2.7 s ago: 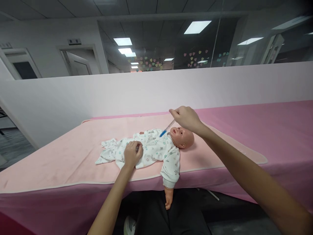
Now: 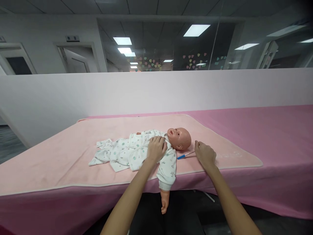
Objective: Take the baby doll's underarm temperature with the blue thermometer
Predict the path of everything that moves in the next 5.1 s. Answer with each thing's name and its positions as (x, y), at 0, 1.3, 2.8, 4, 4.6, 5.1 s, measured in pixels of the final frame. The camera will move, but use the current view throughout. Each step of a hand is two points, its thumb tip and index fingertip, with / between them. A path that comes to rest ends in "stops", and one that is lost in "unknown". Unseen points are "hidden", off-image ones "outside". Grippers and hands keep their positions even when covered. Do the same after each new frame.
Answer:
left hand: (166, 143)/(167, 140) (159, 141)/(159, 141) (151, 145)/(153, 144) (151, 143)/(151, 139) (149, 142)/(148, 138) (149, 142)/(148, 139)
right hand: (197, 142)/(199, 148) (163, 142)/(164, 135) (155, 144)/(151, 142) (154, 142)/(152, 141) (152, 144)/(150, 140) (153, 143)/(149, 140)

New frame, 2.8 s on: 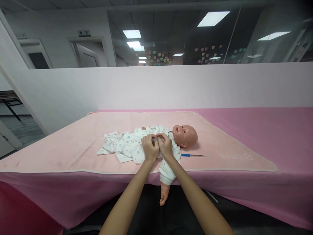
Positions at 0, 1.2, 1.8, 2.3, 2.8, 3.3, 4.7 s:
left hand: (155, 140)/(157, 140) (154, 138)/(155, 134) (153, 137)/(152, 133) (153, 137)/(153, 134) (153, 138)/(153, 136) (153, 140)/(153, 138) (145, 142)/(145, 140)
right hand: (159, 139)/(155, 137) (158, 137)/(156, 136) (156, 139)/(154, 135) (157, 138)/(153, 135) (157, 138)/(153, 137) (158, 137)/(153, 136) (149, 145)/(145, 142)

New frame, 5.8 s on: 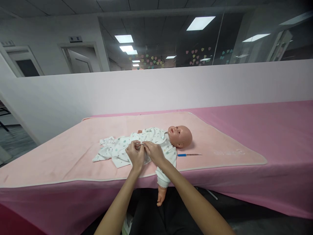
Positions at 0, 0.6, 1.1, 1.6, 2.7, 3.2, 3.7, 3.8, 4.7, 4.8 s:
left hand: (142, 145)/(141, 144) (142, 145)/(141, 145) (140, 145)/(139, 144) (155, 140)/(155, 138) (150, 120)/(151, 121) (150, 121)/(151, 122) (138, 128)/(141, 123) (134, 137)/(139, 132) (150, 127)/(147, 132) (149, 129)/(146, 133)
right hand: (146, 146)/(142, 144) (145, 145)/(143, 145) (146, 145)/(144, 143) (197, 155)/(195, 151) unknown

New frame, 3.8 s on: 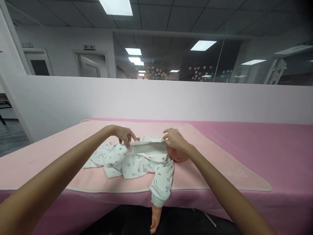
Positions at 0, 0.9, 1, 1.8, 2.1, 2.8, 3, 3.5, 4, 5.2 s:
left hand: (131, 146)/(137, 141) (148, 137)/(146, 141) (148, 138)/(144, 142) (147, 138)/(144, 142) (147, 138)/(143, 142) (147, 138)/(144, 141) (147, 138)/(144, 142) (147, 138)/(144, 142) (147, 138)/(144, 142) (159, 145)/(160, 143)
right hand: (166, 139)/(163, 140) (184, 142)/(177, 142) (185, 142)/(177, 142) (185, 141)/(176, 141) (186, 141)/(176, 141) (188, 140)/(177, 141) (189, 140)/(180, 141) (189, 140)/(184, 139) unknown

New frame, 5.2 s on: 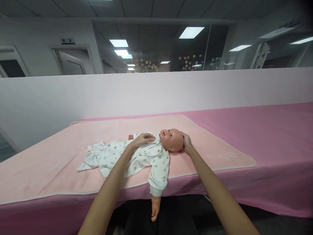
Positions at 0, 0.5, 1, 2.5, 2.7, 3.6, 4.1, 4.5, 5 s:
blue thermometer: hidden hidden (166, 128) (182, 160) stops
right hand: (179, 132)/(173, 133) (178, 129)/(175, 129) (152, 125)/(152, 131) (155, 141)/(150, 139) (154, 140)/(150, 138) stops

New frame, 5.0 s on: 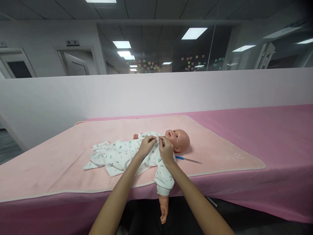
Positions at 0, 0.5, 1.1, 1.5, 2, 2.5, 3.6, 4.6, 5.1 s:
left hand: (156, 140)/(160, 139) (157, 141)/(160, 140) (156, 140)/(156, 145) (154, 151)/(152, 154) (131, 151)/(129, 155) (149, 149)/(151, 146) (150, 149)/(151, 148) stops
right hand: (161, 139)/(158, 138) (161, 139)/(158, 138) (162, 139)/(159, 138) (163, 139)/(159, 138) (160, 143)/(154, 139) (153, 148)/(151, 149) (154, 146)/(151, 146) (154, 147)/(153, 149) (154, 147)/(153, 149)

